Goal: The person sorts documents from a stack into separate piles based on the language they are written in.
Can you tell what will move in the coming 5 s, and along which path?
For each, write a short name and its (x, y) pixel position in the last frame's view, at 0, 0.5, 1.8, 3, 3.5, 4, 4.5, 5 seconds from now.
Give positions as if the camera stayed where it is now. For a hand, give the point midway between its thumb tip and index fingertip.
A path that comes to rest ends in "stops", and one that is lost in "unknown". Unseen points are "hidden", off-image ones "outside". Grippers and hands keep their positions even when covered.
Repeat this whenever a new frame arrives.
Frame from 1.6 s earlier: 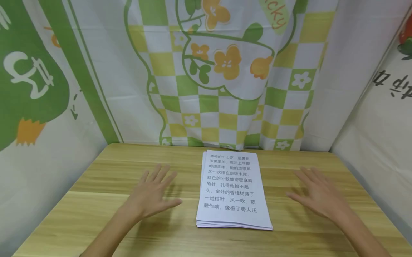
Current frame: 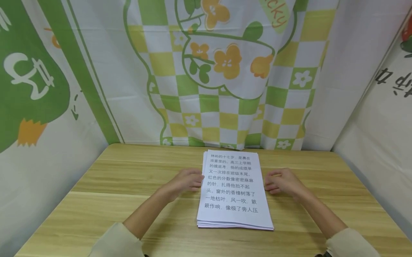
sheet with Chinese text: (233, 185) (233, 185) (236, 185) (228, 183) (219, 180) (210, 176) (198, 175) (186, 178)
left hand: (197, 174) (198, 176) (201, 173) (196, 173) (185, 171) (175, 168) (162, 167) (152, 170)
right hand: (260, 177) (259, 177) (256, 175) (251, 175) (243, 171) (235, 169) (224, 170) (214, 173)

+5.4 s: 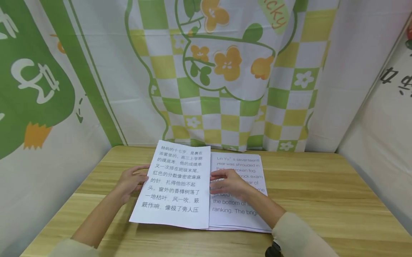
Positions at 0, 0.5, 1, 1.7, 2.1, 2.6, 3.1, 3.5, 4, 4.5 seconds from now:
sheet with Chinese text: (178, 183) (168, 187) (165, 185) stops
left hand: (145, 171) (137, 173) (133, 173) (132, 173) (142, 172) (174, 178) (189, 182) (194, 180) (197, 181) (198, 179)
right hand: (205, 179) (195, 181) (190, 180) (190, 180) (203, 185) (237, 181) (262, 174) stops

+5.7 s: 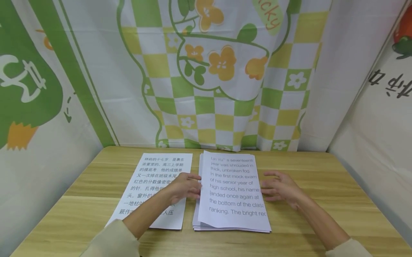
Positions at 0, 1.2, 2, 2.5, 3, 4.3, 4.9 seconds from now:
sheet with English text: (231, 188) (231, 183) (230, 185) (235, 186) (243, 187) (268, 182) (276, 183)
left hand: (196, 181) (197, 180) (197, 182) (200, 182) (208, 181) (228, 179) (237, 180)
right hand: (257, 176) (255, 180) (254, 181) (256, 181) (265, 180) (288, 177) (296, 178)

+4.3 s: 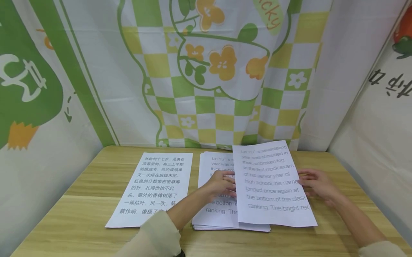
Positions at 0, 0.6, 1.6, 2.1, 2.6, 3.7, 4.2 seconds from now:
sheet with English text: (268, 182) (276, 183) (296, 190) (300, 191) stops
left hand: (228, 179) (237, 179) (258, 189) (263, 193) (265, 194) (264, 194) (264, 197)
right hand: (288, 176) (296, 177) (315, 182) (319, 183) unknown

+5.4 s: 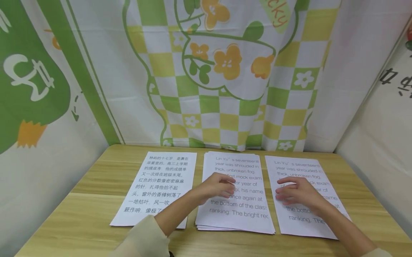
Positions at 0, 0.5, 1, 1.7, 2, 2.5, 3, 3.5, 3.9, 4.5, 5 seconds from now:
left hand: (229, 185) (214, 180) (206, 176) (206, 179) (205, 177) (203, 177) (204, 178) (203, 178) (203, 178) (204, 178) (202, 174)
right hand: (271, 185) (264, 184) (261, 182) (259, 182) (258, 183) (257, 182) (257, 182) (258, 179) (256, 180) (256, 178) (259, 182)

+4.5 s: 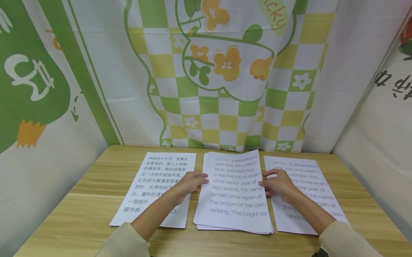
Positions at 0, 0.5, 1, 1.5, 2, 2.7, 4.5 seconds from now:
sheet with English text: (234, 188) (237, 186) (238, 187) (236, 188) (240, 189) (268, 189) (307, 192)
left hand: (203, 178) (202, 175) (201, 173) (202, 177) (205, 177) (232, 175) (269, 189)
right hand: (255, 178) (258, 182) (260, 182) (258, 183) (262, 183) (288, 179) unknown

